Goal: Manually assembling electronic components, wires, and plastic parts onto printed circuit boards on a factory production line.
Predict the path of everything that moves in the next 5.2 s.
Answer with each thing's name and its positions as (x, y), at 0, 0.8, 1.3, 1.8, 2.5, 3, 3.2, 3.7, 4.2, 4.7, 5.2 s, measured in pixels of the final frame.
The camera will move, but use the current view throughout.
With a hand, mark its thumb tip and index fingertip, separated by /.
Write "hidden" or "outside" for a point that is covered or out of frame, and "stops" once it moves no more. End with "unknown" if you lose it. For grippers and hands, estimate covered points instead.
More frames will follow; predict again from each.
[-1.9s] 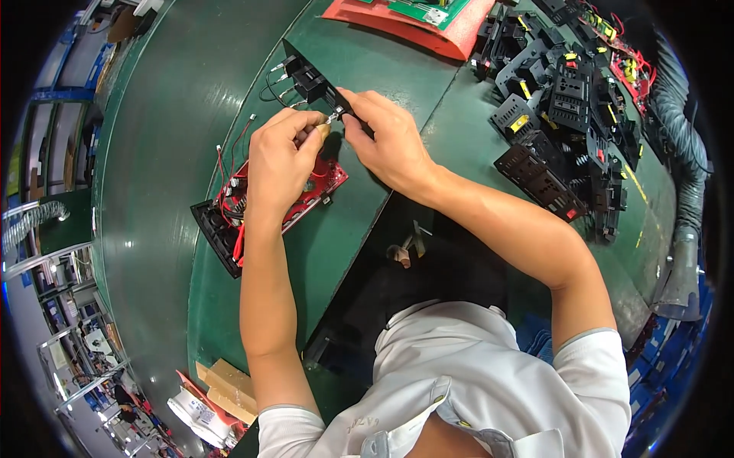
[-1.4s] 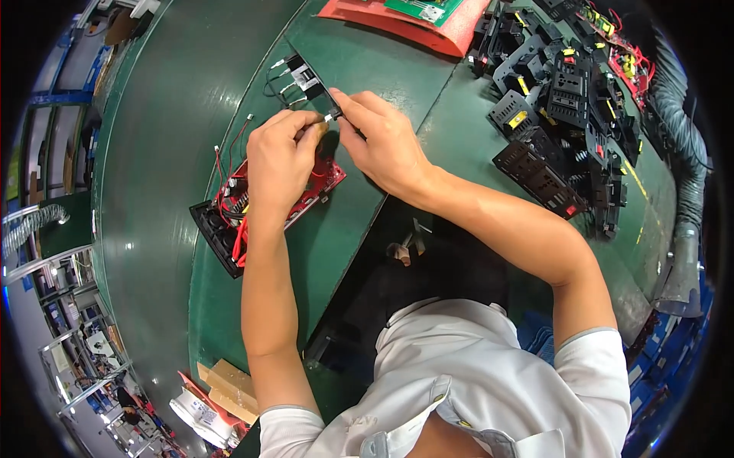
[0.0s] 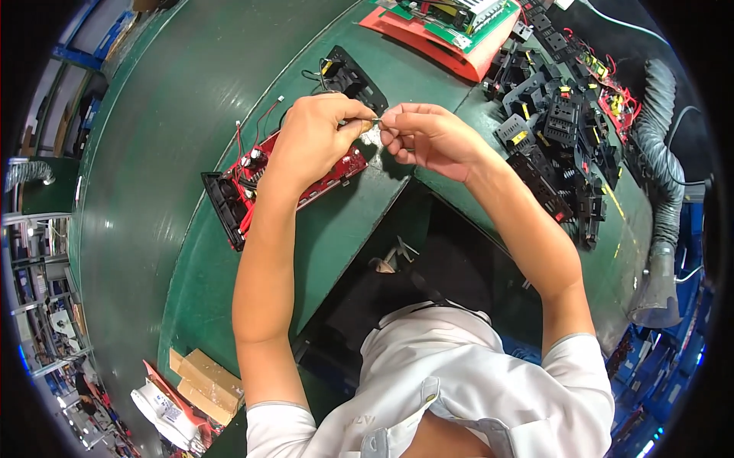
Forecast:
black plastic socket panel: (353, 82) (352, 85) (348, 76) (345, 75) (352, 80) (353, 86) (353, 86) (355, 85) (359, 80) (366, 85) (326, 74)
left hand: (365, 124)/(367, 115) (345, 114)/(343, 104) (345, 118)/(341, 107) (342, 117)/(341, 107) (354, 117)/(352, 111) (260, 167)/(245, 119) (248, 151)/(242, 101) (169, 118)/(174, 106) (170, 119)/(173, 110) (151, 132)/(154, 122) (222, 107)/(223, 91)
right hand: (387, 115)/(386, 126) (366, 111)/(372, 81) (366, 115)/(364, 82) (367, 114)/(364, 79) (369, 118)/(368, 89) (383, 89)/(388, 71) (386, 93)/(389, 73) (376, 104)/(381, 76) (390, 97)/(388, 72) (400, 101)/(398, 78) (346, 83)/(349, 35)

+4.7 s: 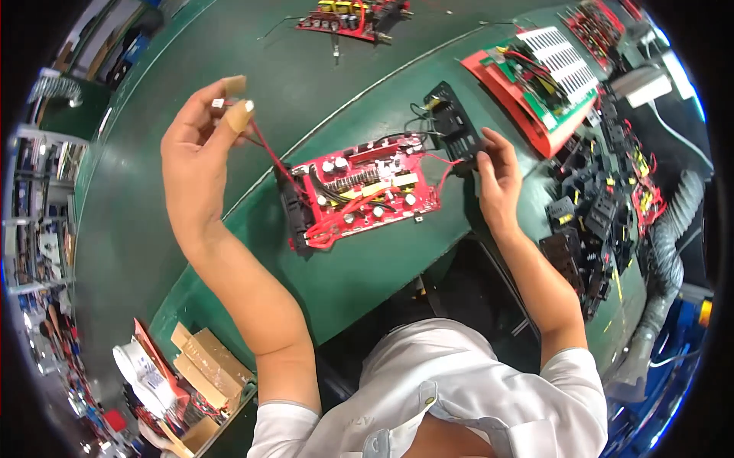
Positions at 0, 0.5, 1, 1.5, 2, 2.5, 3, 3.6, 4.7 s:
black plastic socket panel: (454, 126) (439, 113) stops
left hand: (242, 102)/(244, 90) (345, 112)/(348, 95) (365, 131)/(373, 111) (333, 140)/(344, 125) (358, 133)/(366, 126) (373, 143)/(376, 132) (388, 177)/(374, 145) (394, 202)/(380, 172) (396, 203)/(385, 171)
right hand: (479, 153)/(483, 130) (456, 132)/(472, 86) (384, 133)/(381, 118) (359, 164)/(355, 146) (387, 153)/(371, 141) (399, 141)/(398, 134) (412, 152)/(406, 144) (410, 167)/(400, 158) (415, 168)/(398, 158)

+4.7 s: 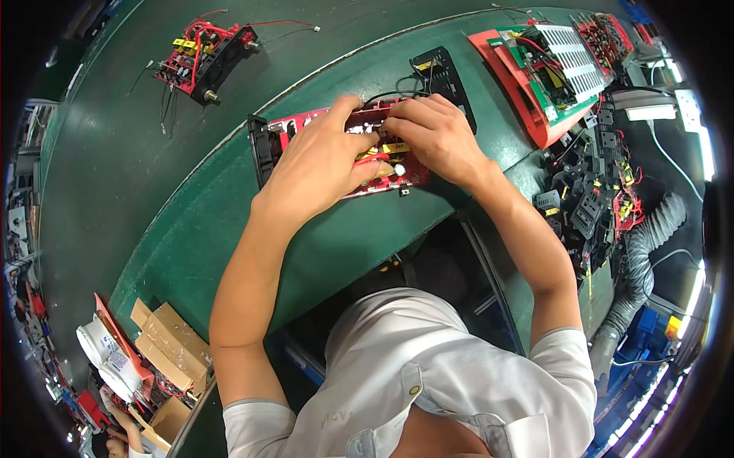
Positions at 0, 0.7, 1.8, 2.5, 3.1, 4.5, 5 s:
red circuit board with black fan panel: (204, 61) (204, 61) (204, 61) (138, 124) (133, 143) (191, 252) (191, 252)
left hand: (383, 172)/(373, 136) (383, 170)/(372, 137) (330, 108)/(348, 71) (162, 140)/(144, 127) (153, 157)/(142, 142) (313, 167)/(313, 140) (330, 158)/(327, 133)
right hand: (406, 137)/(390, 124) (407, 138)/(390, 125) (363, 133)/(355, 102) (397, 119)/(390, 113) (414, 100)/(405, 96) (353, 166)/(342, 152) (375, 148)/(370, 156)

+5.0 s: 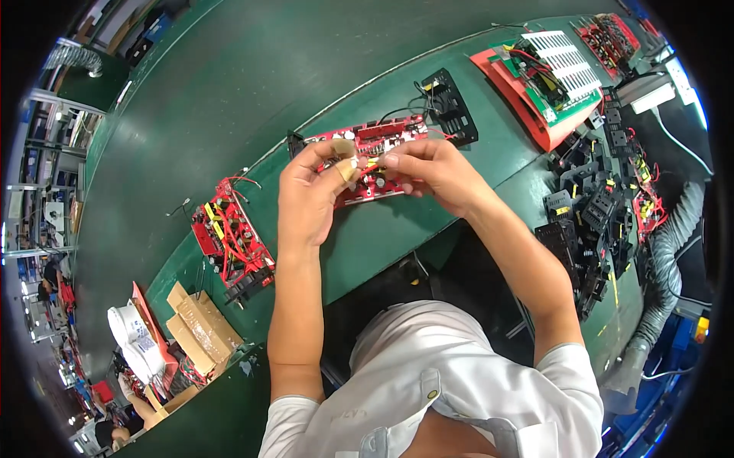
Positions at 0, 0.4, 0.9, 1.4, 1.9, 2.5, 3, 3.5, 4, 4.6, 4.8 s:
red circuit board with black fan panel: (365, 163) (365, 163) (368, 164) (364, 164) (364, 164) (367, 162) (365, 164) (369, 160) (368, 161) (379, 158) (371, 142)
left hand: (351, 162)/(348, 143) (368, 177)/(367, 154) (395, 176)/(384, 152) (393, 171)/(383, 148) (394, 173)/(385, 148) (373, 147)/(354, 110) (387, 146)/(360, 101) (397, 185)/(386, 150) (395, 180)/(389, 150) (311, 176)/(285, 134) (303, 144)/(300, 114)
right hand: (387, 154)/(386, 162) (385, 158)/(390, 165) (413, 137)/(415, 130) (407, 145)/(405, 134) (410, 143)/(406, 132) (408, 141)/(404, 133) (401, 138)/(398, 130) (400, 140)/(395, 132) (398, 138)/(394, 131) (467, 162)/(464, 145) (470, 159)/(466, 145)

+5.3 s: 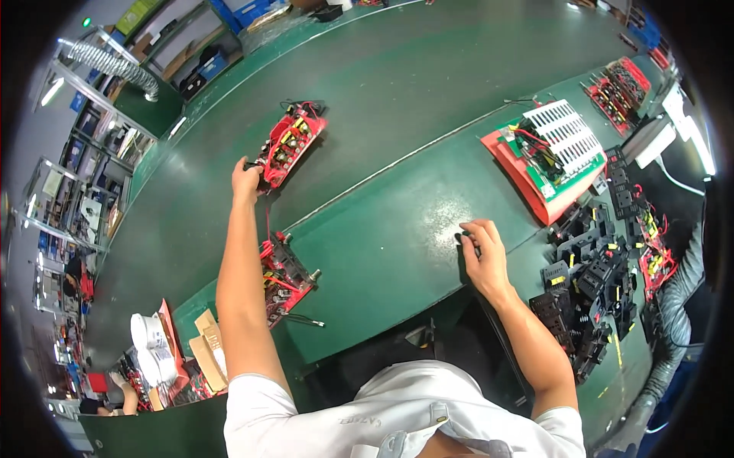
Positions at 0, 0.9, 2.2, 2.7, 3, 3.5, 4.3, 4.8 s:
red circuit board with black fan panel: (287, 149) (236, 235) stops
black plastic socket panel: (304, 109) (251, 193) stops
red circuit board with black fan panel: (282, 281) (282, 281) (285, 279) (401, 213) (379, 235) (377, 234) (367, 237) (367, 237)
black plastic socket panel: (596, 275) (596, 275) (596, 275) (581, 290) (582, 283) (592, 214) (465, 235) (474, 185)
left hand: (261, 167)/(246, 155) (234, 216)/(219, 197) (263, 240)/(282, 227) (331, 194)/(328, 199) (330, 224)/(323, 231) (333, 217)/(324, 182) (447, 244)/(438, 205) (426, 202)/(440, 197)
right hand: (466, 238)/(464, 226) (469, 236)/(466, 226) (508, 289)/(515, 253) (582, 292)/(584, 269) (589, 283)/(588, 264) (628, 235)/(626, 221) (484, 231)/(478, 199) (477, 177)/(470, 167)

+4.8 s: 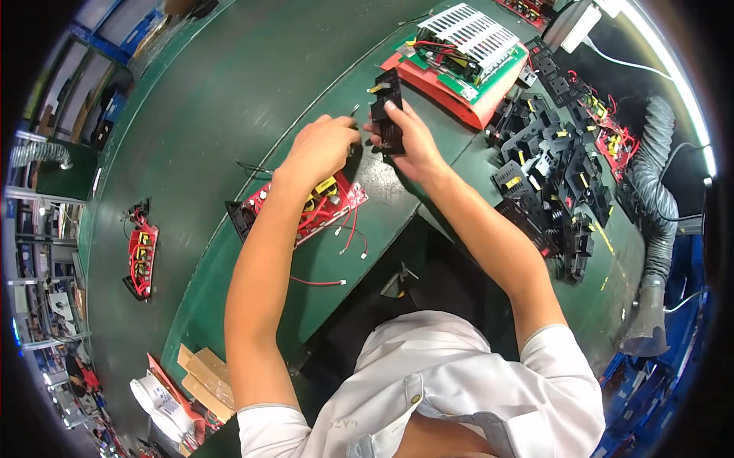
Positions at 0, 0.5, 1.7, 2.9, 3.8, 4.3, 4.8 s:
black plastic socket panel: (389, 112) (371, 120) (358, 117) stops
left hand: (343, 147)/(357, 137) (322, 123)/(324, 111) (331, 127)/(333, 120) (304, 125)/(310, 123) (319, 125)/(323, 120) (322, 122)/(325, 119) (308, 118)/(304, 112)
right hand: (389, 103)/(379, 96) (369, 118)/(360, 104) (350, 133)/(353, 104) (351, 133)/(349, 106) (349, 137)/(344, 109) (350, 136)/(345, 108) (353, 135)/(349, 113)

